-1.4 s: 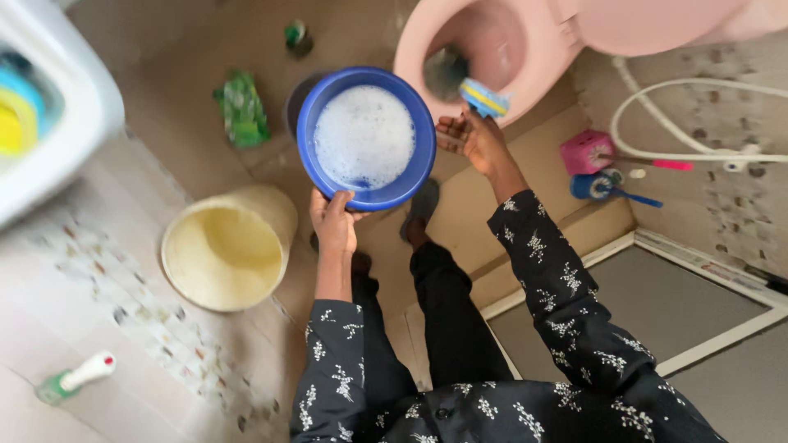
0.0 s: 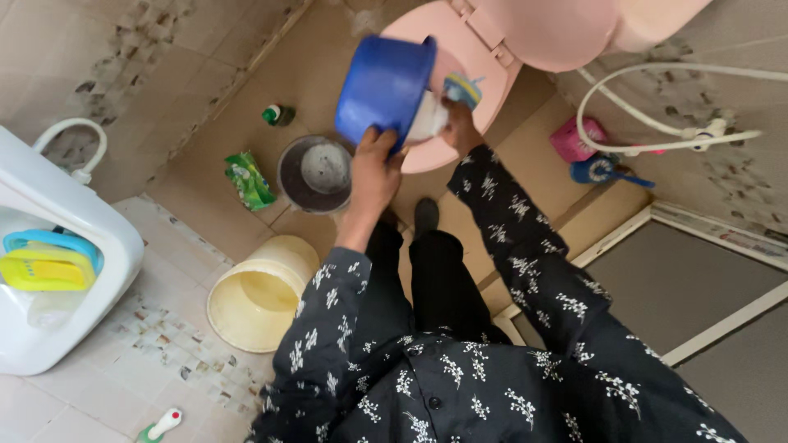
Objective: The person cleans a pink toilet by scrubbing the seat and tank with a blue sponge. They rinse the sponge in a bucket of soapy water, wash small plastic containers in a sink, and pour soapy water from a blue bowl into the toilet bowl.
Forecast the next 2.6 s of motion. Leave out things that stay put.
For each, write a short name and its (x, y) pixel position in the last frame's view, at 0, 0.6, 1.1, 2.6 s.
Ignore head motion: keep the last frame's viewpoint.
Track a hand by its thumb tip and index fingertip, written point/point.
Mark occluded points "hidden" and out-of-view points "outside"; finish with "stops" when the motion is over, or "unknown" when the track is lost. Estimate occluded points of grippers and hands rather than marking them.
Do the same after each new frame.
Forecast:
blue plastic bowl: (387, 94) (411, 62) (329, 81) (337, 197)
blue and yellow sponge scrubber: (463, 90) (460, 71) (458, 54) (411, 117)
left hand: (403, 150)/(394, 141) (408, 131)/(419, 121) (359, 124)/(345, 116) (349, 222)/(346, 226)
right hand: (441, 95)/(440, 95) (454, 69)/(447, 59) (450, 73)/(458, 67) (414, 102)/(409, 100)

